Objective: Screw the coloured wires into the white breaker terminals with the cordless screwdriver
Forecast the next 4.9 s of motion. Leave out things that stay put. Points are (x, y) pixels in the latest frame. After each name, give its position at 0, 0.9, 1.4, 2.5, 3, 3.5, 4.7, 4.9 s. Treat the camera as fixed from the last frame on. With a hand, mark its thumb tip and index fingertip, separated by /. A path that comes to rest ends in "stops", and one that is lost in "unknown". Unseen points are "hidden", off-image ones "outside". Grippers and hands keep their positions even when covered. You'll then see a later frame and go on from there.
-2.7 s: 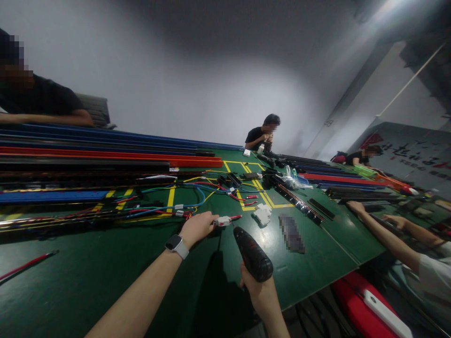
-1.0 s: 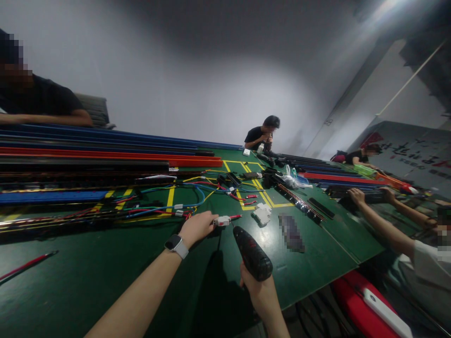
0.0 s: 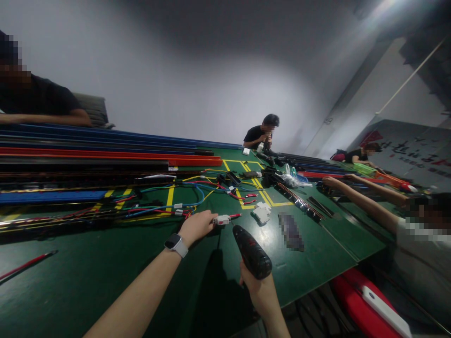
right hand: (242, 260)/(238, 268) (241, 260)/(239, 270) (242, 259)/(241, 277) (241, 260)/(238, 272) (241, 261)/(239, 273) (240, 261)/(241, 276) (241, 260)/(240, 270) (240, 260)/(239, 273)

